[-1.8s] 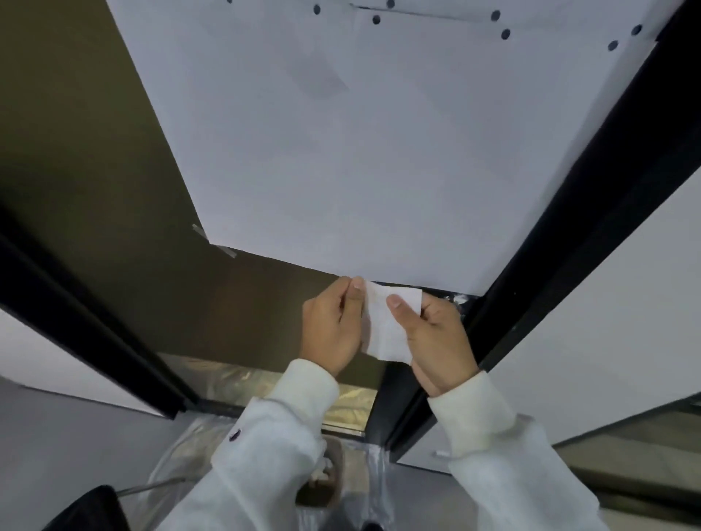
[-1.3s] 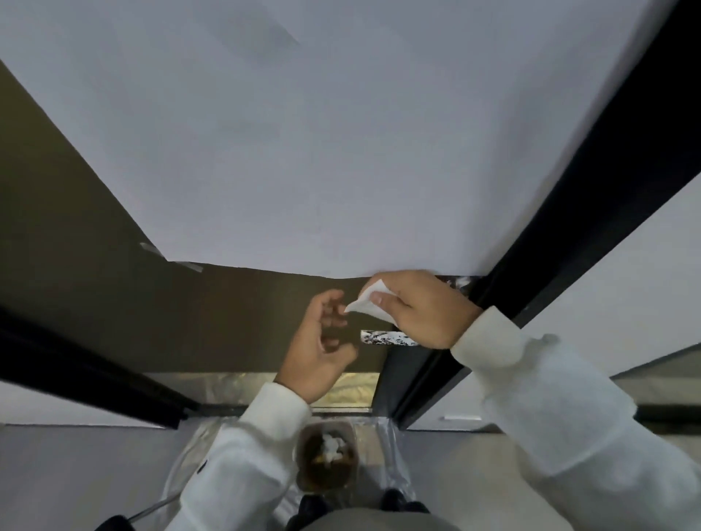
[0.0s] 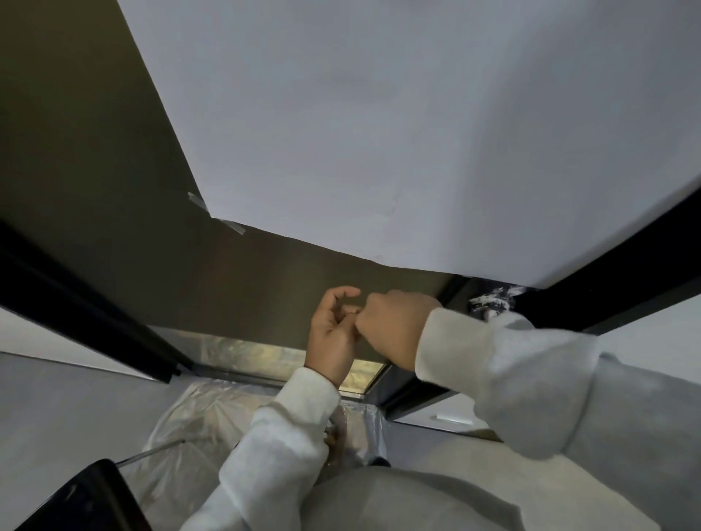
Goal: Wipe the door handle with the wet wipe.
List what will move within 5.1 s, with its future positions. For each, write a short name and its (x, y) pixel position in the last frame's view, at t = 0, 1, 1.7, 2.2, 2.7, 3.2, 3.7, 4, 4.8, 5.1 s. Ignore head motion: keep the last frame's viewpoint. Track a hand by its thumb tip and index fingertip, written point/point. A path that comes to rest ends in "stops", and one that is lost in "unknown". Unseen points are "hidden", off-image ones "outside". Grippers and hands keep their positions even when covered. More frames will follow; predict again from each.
white wet wipe: hidden (415, 326) (415, 324) (413, 328) (421, 344) (388, 328) (425, 302) (425, 298) (429, 348) (429, 352)
left hand: (353, 319)/(358, 296) (414, 320)/(412, 329) (410, 330)/(414, 324) (407, 316)/(411, 331) (421, 346)/(422, 320) (388, 323)/(392, 328) (414, 295)/(422, 287) (418, 285)/(422, 281) (416, 343)/(421, 328) (415, 343)/(420, 328)
right hand: (377, 323)/(369, 324) (457, 328)/(477, 327) (500, 359)/(500, 343) (501, 357)/(501, 342) (504, 356)/(499, 342) (512, 351)/(509, 342) (425, 296)/(424, 274) (440, 302)/(430, 295) (433, 347)/(433, 356) (441, 356)/(433, 363)

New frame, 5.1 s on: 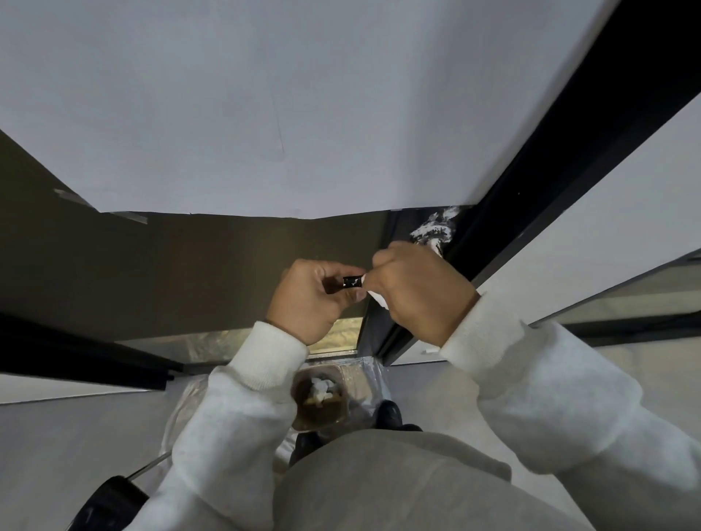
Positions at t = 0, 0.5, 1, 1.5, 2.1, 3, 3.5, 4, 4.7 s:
white wet wipe: (377, 297) (376, 299) (375, 287) (379, 294) (379, 298) (386, 296) (399, 297) (390, 290) (391, 285)
left hand: (363, 292)/(365, 275) (363, 289)/(367, 279) (360, 284)/(368, 275) (359, 286)/(356, 292) (367, 289)/(354, 287) (361, 288)/(354, 287) (363, 291)/(355, 295) (365, 289)/(356, 286) (365, 289)/(358, 283)
right hand: (391, 298)/(381, 307) (387, 298)/(378, 298) (382, 294)/(395, 297) (383, 295)/(396, 290) (379, 295)/(394, 292) (388, 296)/(407, 292) (407, 302)/(418, 302) (406, 289)/(386, 280) (399, 279)/(396, 280)

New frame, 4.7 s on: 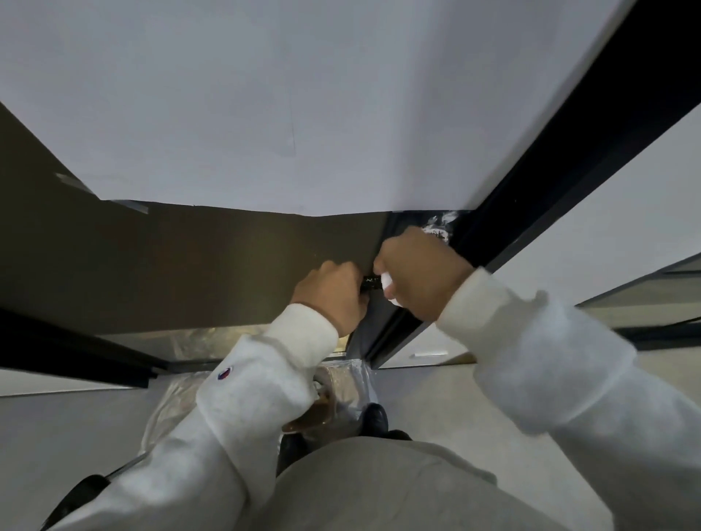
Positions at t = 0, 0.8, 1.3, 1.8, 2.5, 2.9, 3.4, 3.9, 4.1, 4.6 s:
white wet wipe: (389, 286) (387, 288) (402, 298) (408, 281) (396, 279) (422, 289) (415, 293) (423, 281) (420, 270) (417, 272)
left hand: (362, 289)/(355, 283) (373, 297)/(373, 295) (364, 295)/(372, 301) (368, 294)/(373, 297) (378, 297)/(379, 295) (375, 293)/(378, 299) (386, 291)/(376, 298) (383, 294)/(374, 297) (384, 292)/(378, 295) (379, 293)/(369, 296)
right hand: (397, 280)/(394, 281) (400, 289)/(391, 273) (420, 299)/(415, 286) (420, 289)/(413, 275) (404, 283)/(409, 274) (438, 291)/(434, 287) (416, 299)/(414, 277) (449, 300)/(419, 259) (435, 295)/(409, 256) (422, 305)/(409, 262)

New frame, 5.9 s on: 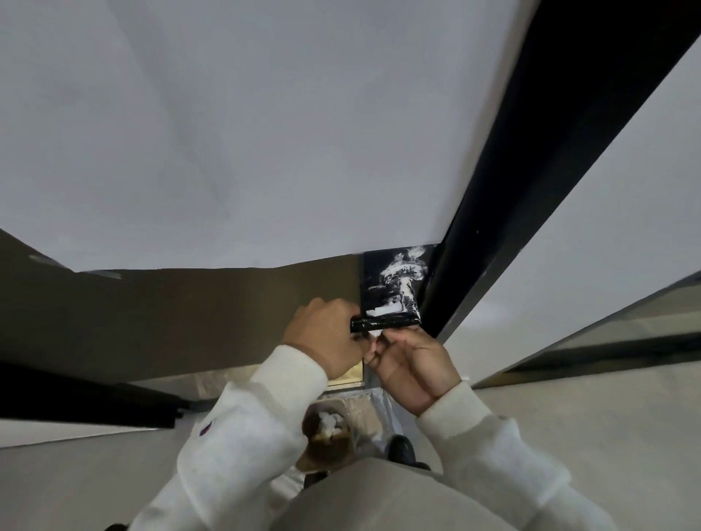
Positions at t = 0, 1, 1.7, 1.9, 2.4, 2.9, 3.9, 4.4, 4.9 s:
white wet wipe: (383, 314) (410, 311) (392, 317) (392, 316) (410, 293) (400, 301) (405, 305) (406, 318) (401, 300)
left hand: (369, 336)/(349, 338) (364, 338)/(356, 335) (364, 334)/(354, 324) (363, 335)/(354, 326) (364, 334)/(357, 332) stops
right hand: (374, 332)/(374, 316) (413, 317)/(410, 308) (414, 331)/(405, 334) (412, 317)/(399, 313) (421, 302)/(417, 292) (409, 304)/(405, 317) (418, 310)/(414, 314) (421, 320)/(412, 314) (419, 309)/(413, 299)

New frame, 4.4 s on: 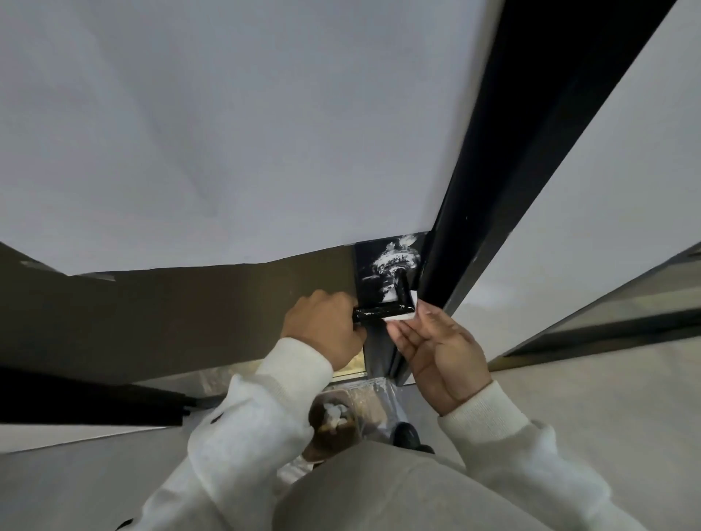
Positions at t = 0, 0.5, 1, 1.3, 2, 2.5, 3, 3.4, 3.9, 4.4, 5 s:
white wet wipe: (402, 307) (396, 289) (417, 266) (390, 258) (386, 259) (401, 273) (406, 285) (394, 282) (378, 288) (378, 290) (382, 296)
left hand: (359, 326)/(353, 326) (357, 326)/(354, 323) (356, 326)/(354, 319) (357, 325)/(351, 316) (359, 323)/(351, 310) (359, 328)/(361, 306) (361, 330)/(361, 309) (386, 306)/(387, 287) (368, 303)/(371, 295) (361, 290)/(368, 279) (383, 306)/(368, 286)
right hand: (416, 308)/(407, 302) (414, 296)/(408, 287) (418, 278)/(422, 263) (395, 267)/(400, 267) (396, 281)/(389, 270) (415, 273)/(411, 278) (414, 284)/(423, 277) (413, 278)/(401, 284) (382, 305)/(388, 288) (393, 301)/(393, 301) (403, 290)/(403, 291)

